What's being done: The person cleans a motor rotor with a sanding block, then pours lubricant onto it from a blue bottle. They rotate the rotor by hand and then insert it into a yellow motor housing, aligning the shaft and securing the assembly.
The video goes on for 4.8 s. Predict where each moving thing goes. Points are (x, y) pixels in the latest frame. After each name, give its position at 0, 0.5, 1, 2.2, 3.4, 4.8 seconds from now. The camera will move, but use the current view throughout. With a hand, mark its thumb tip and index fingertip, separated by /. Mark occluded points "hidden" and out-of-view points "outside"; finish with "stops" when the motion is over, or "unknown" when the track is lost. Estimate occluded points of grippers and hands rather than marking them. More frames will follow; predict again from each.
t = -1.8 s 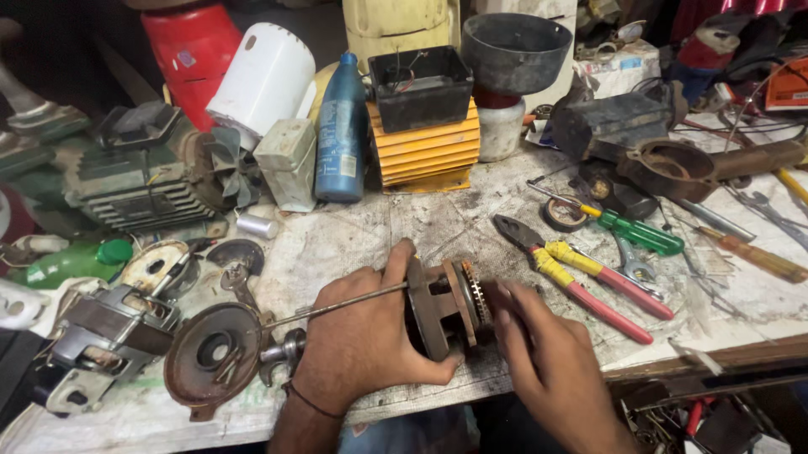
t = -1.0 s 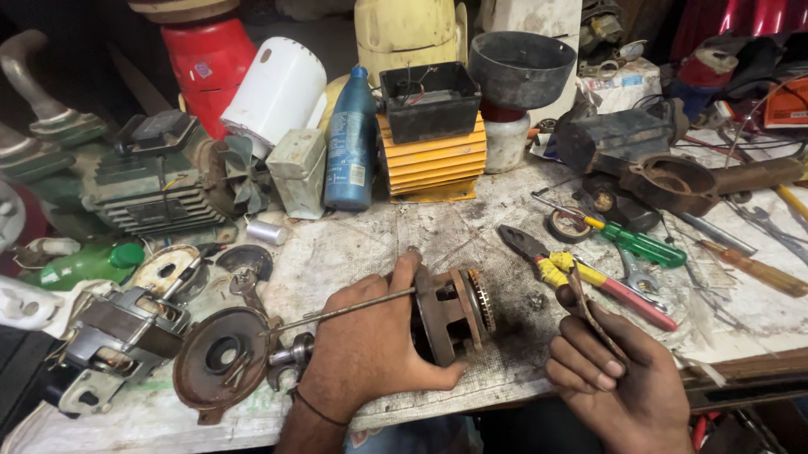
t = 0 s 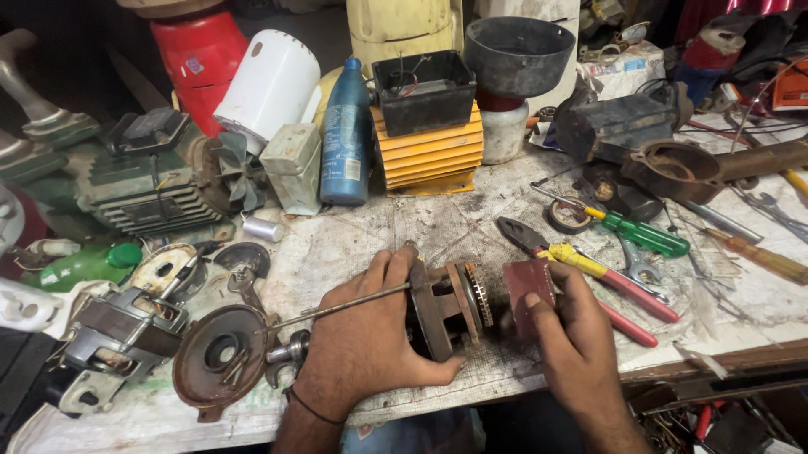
reddish-brown sanding block: (529, 293) (507, 283) (502, 299) (546, 297) (509, 304) (519, 304)
right hand: (534, 305)/(534, 272) (503, 299)/(506, 248) (500, 301)/(489, 273) (562, 309)/(545, 257) (491, 288)/(486, 276) (494, 292)/(489, 281)

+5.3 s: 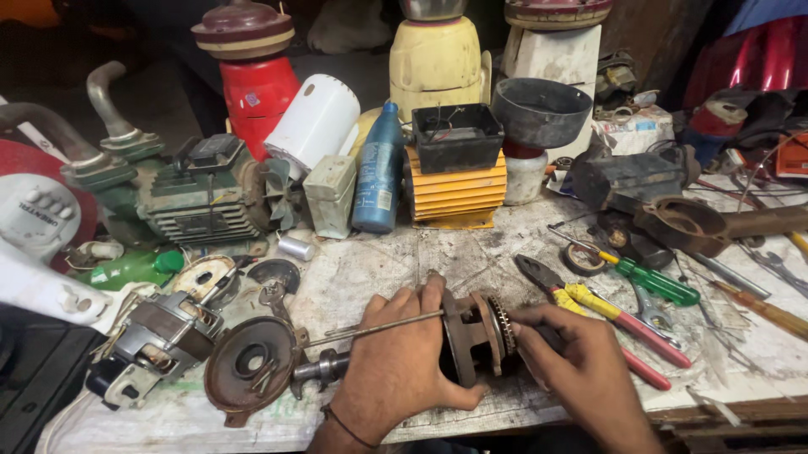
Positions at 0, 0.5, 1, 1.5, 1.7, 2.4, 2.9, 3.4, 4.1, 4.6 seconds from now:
reddish-brown sanding block: (544, 343) (538, 336) (539, 332) (544, 343) (542, 345) (543, 340) (540, 329) (535, 321) (537, 333) (536, 325)
right hand: (508, 327)/(502, 321) (517, 328)/(512, 317) (514, 323)/(508, 312) (513, 339)/(504, 324) (518, 331)/(510, 313) (521, 337)/(511, 322) (516, 326)/(520, 307) (529, 326)/(529, 310) (515, 332)/(518, 311) (518, 324)/(524, 305)

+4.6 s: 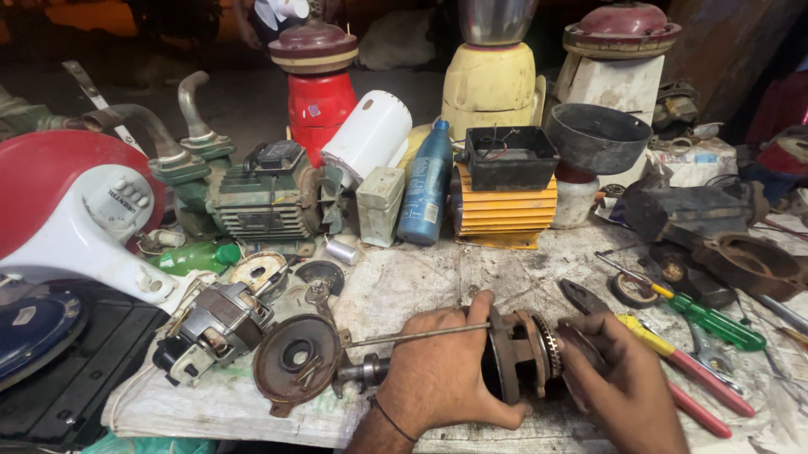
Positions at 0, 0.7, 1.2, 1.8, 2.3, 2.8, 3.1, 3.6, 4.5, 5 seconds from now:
reddish-brown sanding block: (581, 352) (582, 357) (584, 359) (588, 364) (582, 353) (583, 349) (579, 351) (602, 358) (594, 369) (580, 362)
left hand: (519, 413)/(480, 301) (520, 413)/(478, 296) (525, 406)/(475, 283) (519, 416)/(478, 298) (519, 415)/(476, 296) (519, 412)/(475, 296) (522, 409)/(479, 296) (518, 412)/(477, 293) (517, 422)/(485, 306) (515, 417)/(476, 328)
right hand: (562, 349)/(569, 330) (563, 358)/(560, 343) (568, 358)/(566, 340) (566, 362)/(567, 343) (575, 355)/(574, 340) (575, 352)/(575, 340) (567, 350)/(571, 341) (588, 349)/(595, 335) (577, 361)/(583, 344) (566, 359)/(568, 347)

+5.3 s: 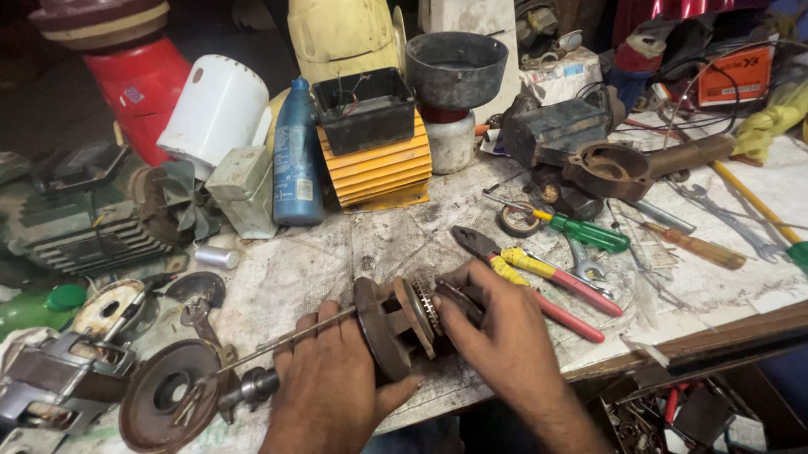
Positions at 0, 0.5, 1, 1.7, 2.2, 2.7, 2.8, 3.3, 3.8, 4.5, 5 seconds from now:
reddish-brown sanding block: (460, 303) (460, 304) (449, 293) (454, 298) (460, 304) (520, 263) (514, 254) (476, 308) (456, 308) (529, 234) (534, 237)
left hand: (412, 392)/(349, 324) (409, 392)/(358, 294) (402, 392)/(357, 284) (412, 389)/(356, 295) (414, 389)/(351, 315) (392, 394)/(343, 312) (399, 390)/(354, 297) (409, 391)/(370, 289) (402, 395)/(349, 316) (423, 395)/(395, 325) (369, 358)/(376, 306)
right hand: (447, 308)/(452, 294) (442, 306)/(456, 297) (444, 299)/(448, 291) (444, 299)/(455, 294) (438, 305)/(442, 300) (504, 263)/(515, 257) (501, 245)/(512, 220) (463, 303)/(449, 294) (443, 302)/(442, 283) (525, 261)/(517, 236) (542, 348)/(524, 325)

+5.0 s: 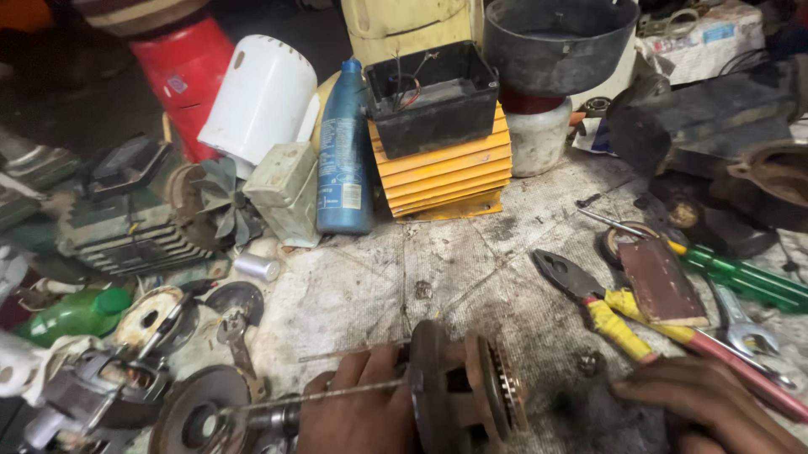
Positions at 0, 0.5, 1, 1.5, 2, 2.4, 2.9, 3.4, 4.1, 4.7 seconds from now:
motor rotor with rusty flange and brass impeller: (432, 391) (435, 392) (437, 420) (438, 428) (440, 416) (438, 406) (451, 394) stops
left hand: (419, 408)/(430, 343) (423, 402)/(426, 354) outside/(463, 394) outside/(453, 375) outside/(388, 362) outside/(387, 349) (412, 396)/(402, 347) (450, 416)/(401, 353) outside/(391, 359) outside/(387, 359)
right hand: (657, 431)/(630, 394) (530, 434)/(522, 339) outside/(509, 332) outside/(511, 341) (528, 417)/(512, 334) (521, 450)/(510, 336) (532, 427)/(527, 323) (544, 442)/(521, 332) (550, 431)/(536, 322) (538, 425)/(512, 320)

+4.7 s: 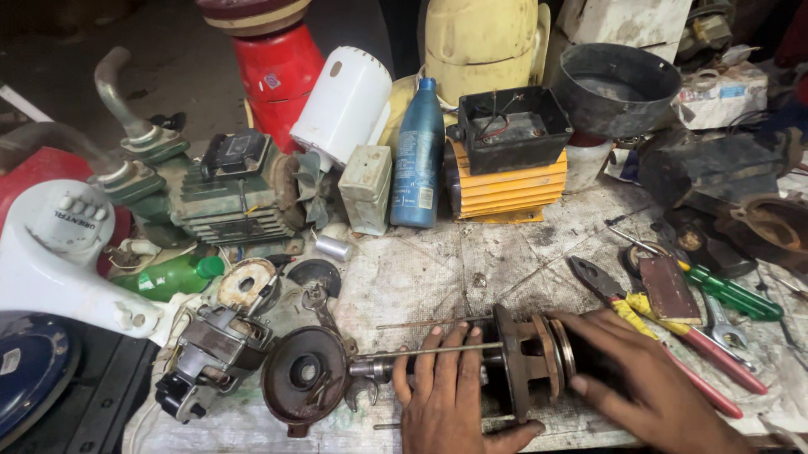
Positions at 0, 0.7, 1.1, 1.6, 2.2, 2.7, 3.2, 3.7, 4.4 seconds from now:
motor rotor with rusty flange and brass impeller: (511, 362) (513, 364) (512, 362) (524, 373) (524, 373) (524, 373) (514, 364) stops
blue plastic oil bottle: (418, 156) (422, 133) (409, 140) (533, 231) (612, 267) (681, 263) (699, 257) (711, 243) (723, 238)
left hand: (536, 430)/(468, 331) (534, 431)/(469, 334) (529, 431)/(469, 335) (503, 370)/(436, 323) (520, 245)/(515, 217) (515, 432)/(488, 371) (465, 392)/(454, 335) (463, 399)/(450, 340) (465, 397)/(440, 335)
right hand: (579, 384)/(560, 310) (394, 186)/(408, 114) (382, 178)/(423, 91) (518, 296)/(551, 177) (605, 324)/(630, 223) (688, 316)/(694, 230) (689, 328)/(635, 258) (682, 322)/(639, 273) (685, 314)/(645, 280)

